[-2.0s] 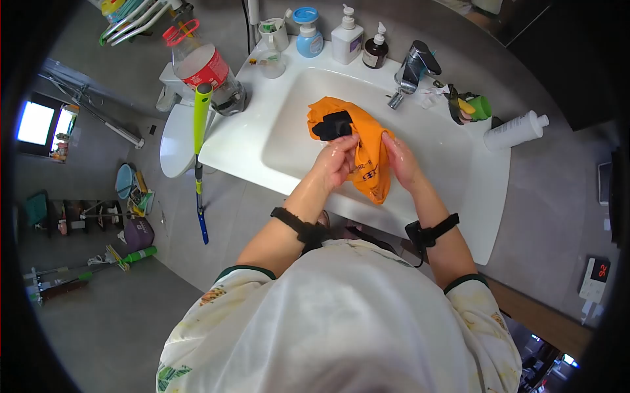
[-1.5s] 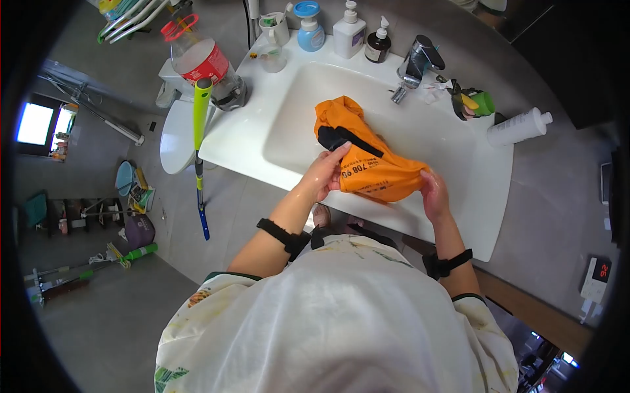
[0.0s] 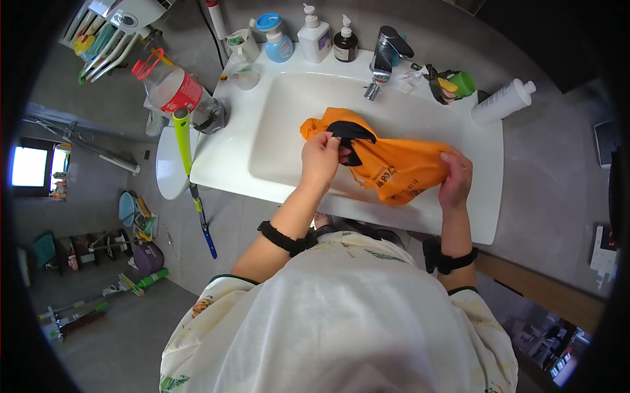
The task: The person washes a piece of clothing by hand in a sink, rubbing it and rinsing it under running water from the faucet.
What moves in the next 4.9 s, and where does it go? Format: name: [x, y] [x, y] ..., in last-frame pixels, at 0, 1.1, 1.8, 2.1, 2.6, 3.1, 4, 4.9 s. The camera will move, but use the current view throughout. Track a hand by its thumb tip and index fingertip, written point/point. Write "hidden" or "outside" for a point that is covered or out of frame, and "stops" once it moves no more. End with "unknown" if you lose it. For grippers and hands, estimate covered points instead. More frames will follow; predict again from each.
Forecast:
orange and black garment: [379, 157] [359, 159] [361, 163] [358, 168] [370, 163] [364, 150] [359, 149] [360, 157]
left hand: [337, 138]/[343, 140] [328, 146]/[343, 139] [327, 147]/[329, 137] [339, 142]/[357, 143] [343, 141]/[350, 144] [337, 109]/[349, 117] [330, 109]/[343, 117] [336, 118]/[345, 125]
right hand: [445, 153]/[436, 151] [384, 166]/[381, 151] [380, 160]/[378, 142] [376, 154]/[366, 147] [401, 134]/[387, 133] [380, 131]/[385, 130] [355, 121]/[356, 111] [351, 121]/[353, 117]

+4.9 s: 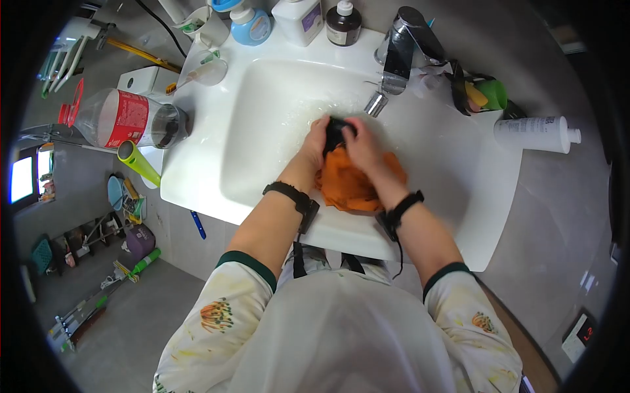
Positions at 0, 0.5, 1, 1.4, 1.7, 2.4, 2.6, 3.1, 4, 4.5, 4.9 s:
orange and black garment: [352, 171] [354, 177] [369, 180] [358, 179] [335, 164] [347, 155] [311, 152] [304, 166] [270, 172] [335, 184] [359, 181]
left hand: [325, 117]/[338, 126] [336, 141]/[340, 142] [324, 122]/[346, 133] [344, 145]/[343, 154] [312, 120]/[335, 132] [303, 152]/[281, 148] [301, 138]/[321, 152] [297, 156]/[304, 152] [246, 174]/[259, 165] [321, 190]/[322, 160] [332, 166]/[363, 164]
right hand: [345, 129]/[348, 121] [368, 130]/[373, 129] [328, 153]/[333, 139] [358, 129]/[365, 123] [334, 145]/[343, 133] [382, 131]/[409, 118] [311, 154]/[318, 151] [303, 128]/[302, 139] [350, 157]/[356, 153] [344, 157]/[329, 151] [362, 161]/[370, 160]

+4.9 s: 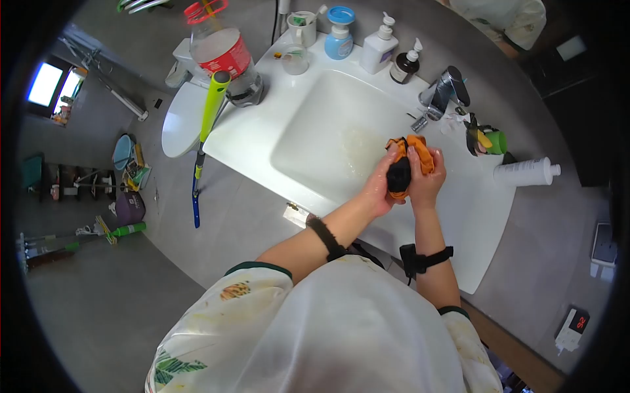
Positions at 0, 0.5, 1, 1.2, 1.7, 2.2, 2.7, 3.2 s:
orange and black garment: [407, 166] [410, 165] [391, 188] [380, 185] [336, 159] [329, 161] [334, 158] [318, 155]
left hand: [393, 149]/[407, 160] [411, 148]/[400, 147] [399, 173]/[387, 168] [385, 170]/[377, 170] [321, 139]/[328, 139] [310, 141]/[318, 140] [319, 139]/[323, 140] [299, 139]/[302, 140]
right hand: [414, 149]/[418, 152] [426, 149]/[415, 146] [400, 176]/[391, 173] [398, 169]/[389, 169] [410, 178]/[394, 178] [428, 182]/[416, 182] [468, 103]/[461, 105] [448, 128]/[434, 128]

